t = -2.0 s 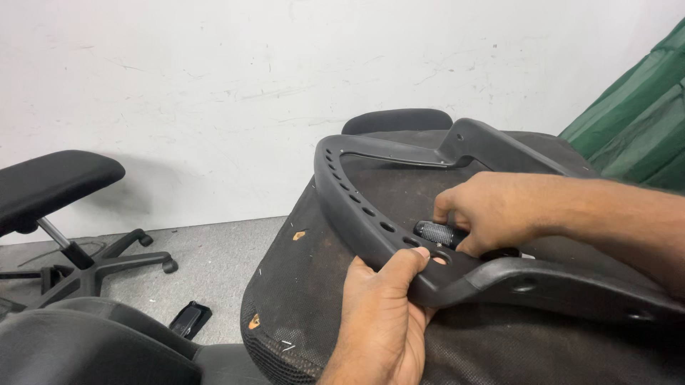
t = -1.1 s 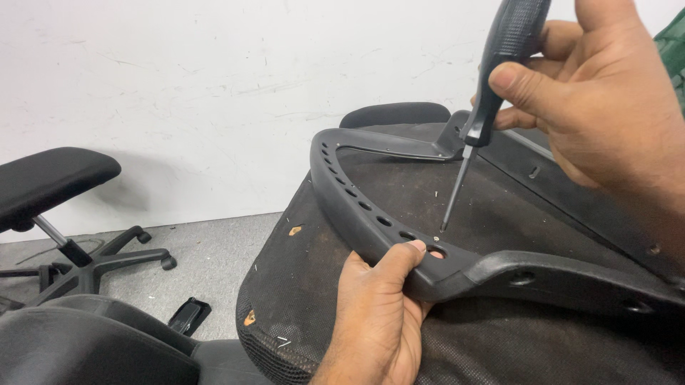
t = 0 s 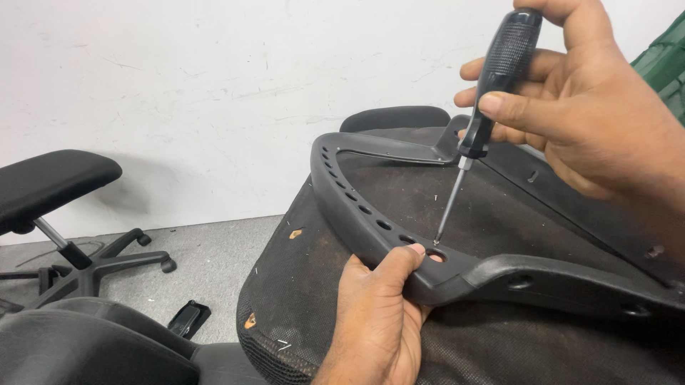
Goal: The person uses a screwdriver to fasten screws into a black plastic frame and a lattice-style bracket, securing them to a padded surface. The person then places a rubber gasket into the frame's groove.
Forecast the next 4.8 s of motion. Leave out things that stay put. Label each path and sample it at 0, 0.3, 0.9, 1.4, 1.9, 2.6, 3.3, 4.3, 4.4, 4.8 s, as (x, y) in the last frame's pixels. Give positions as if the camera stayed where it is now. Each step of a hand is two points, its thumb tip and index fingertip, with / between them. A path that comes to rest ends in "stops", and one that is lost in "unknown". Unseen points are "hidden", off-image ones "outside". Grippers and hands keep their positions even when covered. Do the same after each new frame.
black-handled screwdriver: (487, 107) (490, 112) (491, 96) (508, 111) (506, 114) (464, 120) (475, 97) (477, 109) (482, 107) (486, 109)
black plastic frame with holes: (454, 271) (454, 271) (465, 269) (456, 293) (456, 286) (457, 273) stops
left hand: (411, 244)/(400, 246) (412, 241)/(401, 243) (415, 250)/(404, 235) (451, 288)/(438, 262) unknown
right hand: (494, 100)/(523, 6) (482, 112)/(529, 3) (491, 99)/outside (500, 143)/outside (517, 119)/outside (475, 101)/(453, 66) (468, 108)/(475, 63) (485, 110)/(505, 0) (484, 112)/(513, 5) (491, 110)/outside

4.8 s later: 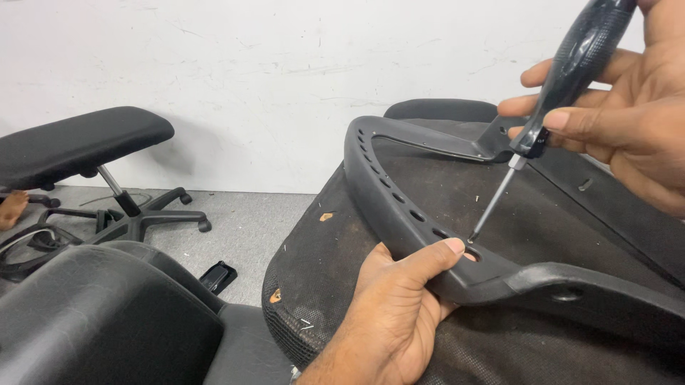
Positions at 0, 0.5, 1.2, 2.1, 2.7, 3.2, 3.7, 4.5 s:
right hand: (555, 108)/outside (562, 107)/(605, 11) (550, 104)/outside (548, 102)/outside (544, 105)/(593, 11) (550, 99)/outside (542, 114)/outside (552, 118)/outside

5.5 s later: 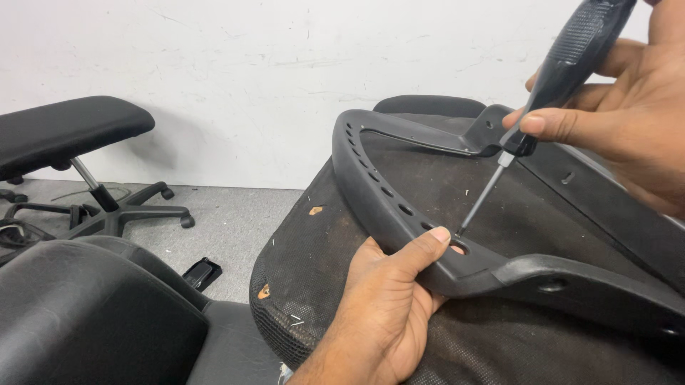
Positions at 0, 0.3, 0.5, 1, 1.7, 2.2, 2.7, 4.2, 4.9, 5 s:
left hand: (438, 229)/(431, 225) (436, 228)/(428, 229) (431, 225)/(432, 226) (427, 225)/(430, 226) stops
right hand: (539, 108)/outside (541, 109)/outside (544, 103)/outside (533, 122)/outside (531, 115)/outside (528, 121)/(593, 1) (535, 115)/outside (518, 122)/outside (531, 125)/outside (531, 121)/outside

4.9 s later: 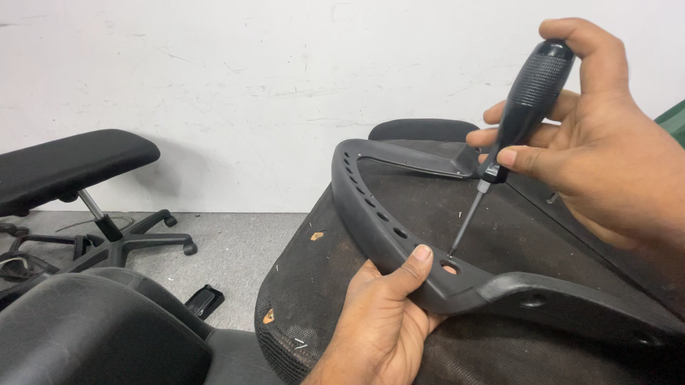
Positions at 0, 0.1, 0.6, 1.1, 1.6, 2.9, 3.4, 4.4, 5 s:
black-handled screwdriver: (512, 134) (513, 133) (511, 134) (511, 130) (501, 133) (508, 136) (504, 139) (498, 121) (505, 129)
left hand: (416, 243)/(419, 245) (417, 243)/(420, 245) (419, 246)/(424, 243) (419, 240)/(424, 237) (418, 244)/(419, 242) (431, 255)/(424, 241) (434, 253)/(421, 249) (446, 258)/(403, 234) (446, 267)/(399, 242)
right hand: (509, 151)/(555, 22) (510, 148)/(554, 25) (503, 147)/(546, 26) (501, 141)/(547, 8) (484, 149)/(543, 22) (506, 138)/(552, 34) (498, 137)/(540, 24) (505, 123)/(532, 11) (505, 134)/(539, 22)

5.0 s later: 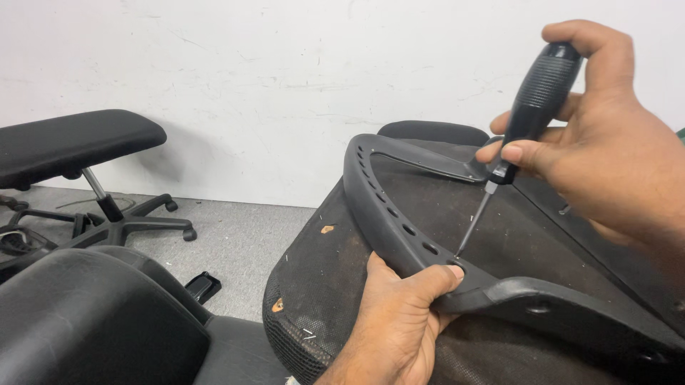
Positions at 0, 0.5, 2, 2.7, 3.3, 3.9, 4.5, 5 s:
black-handled screwdriver: (519, 137) (529, 141) (600, 304) (524, 274) (523, 173) (519, 246) (513, 245) (513, 245)
black plastic frame with holes: (482, 282) (474, 280) (468, 271) (466, 271) (451, 264) (446, 259) (441, 256) (436, 251)
small silver screw: (472, 218) (472, 218) (472, 218) (472, 218) (472, 218) (472, 218) (468, 218) (480, 234)
left hand: (452, 267)/(405, 242) (444, 260)/(406, 243) (375, 228)/(395, 220) (454, 231)/(471, 275) (497, 267)/(427, 238) (485, 274)/(471, 269) (492, 285)/(453, 252) (480, 272)/(441, 245)
right hand: (519, 141)/(561, 34) (518, 152)/(571, 39) (571, 367)/(520, 282) (465, 312)/(486, 295) (486, 100)/(489, 115) (466, 207)/(474, 215) (467, 218)/(475, 212) (475, 237)/(475, 235)

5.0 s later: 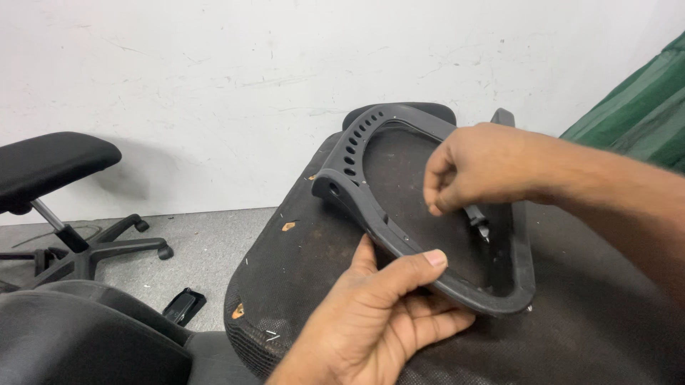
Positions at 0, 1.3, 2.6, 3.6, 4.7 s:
black-handled screwdriver: (475, 217) (475, 217) (475, 217) (461, 205) (473, 120)
black plastic frame with holes: (398, 235) (399, 239) (393, 239) (398, 236) (390, 213)
left hand: (440, 251)/(406, 227) (432, 263)/(374, 249) (430, 265)/(385, 235) (461, 265)/(436, 253) (411, 225)/(413, 220)
right hand: (439, 214)/(439, 212) (478, 309)/(476, 294) (476, 286)/(476, 285) (439, 198)/(433, 171) (469, 111)/outside

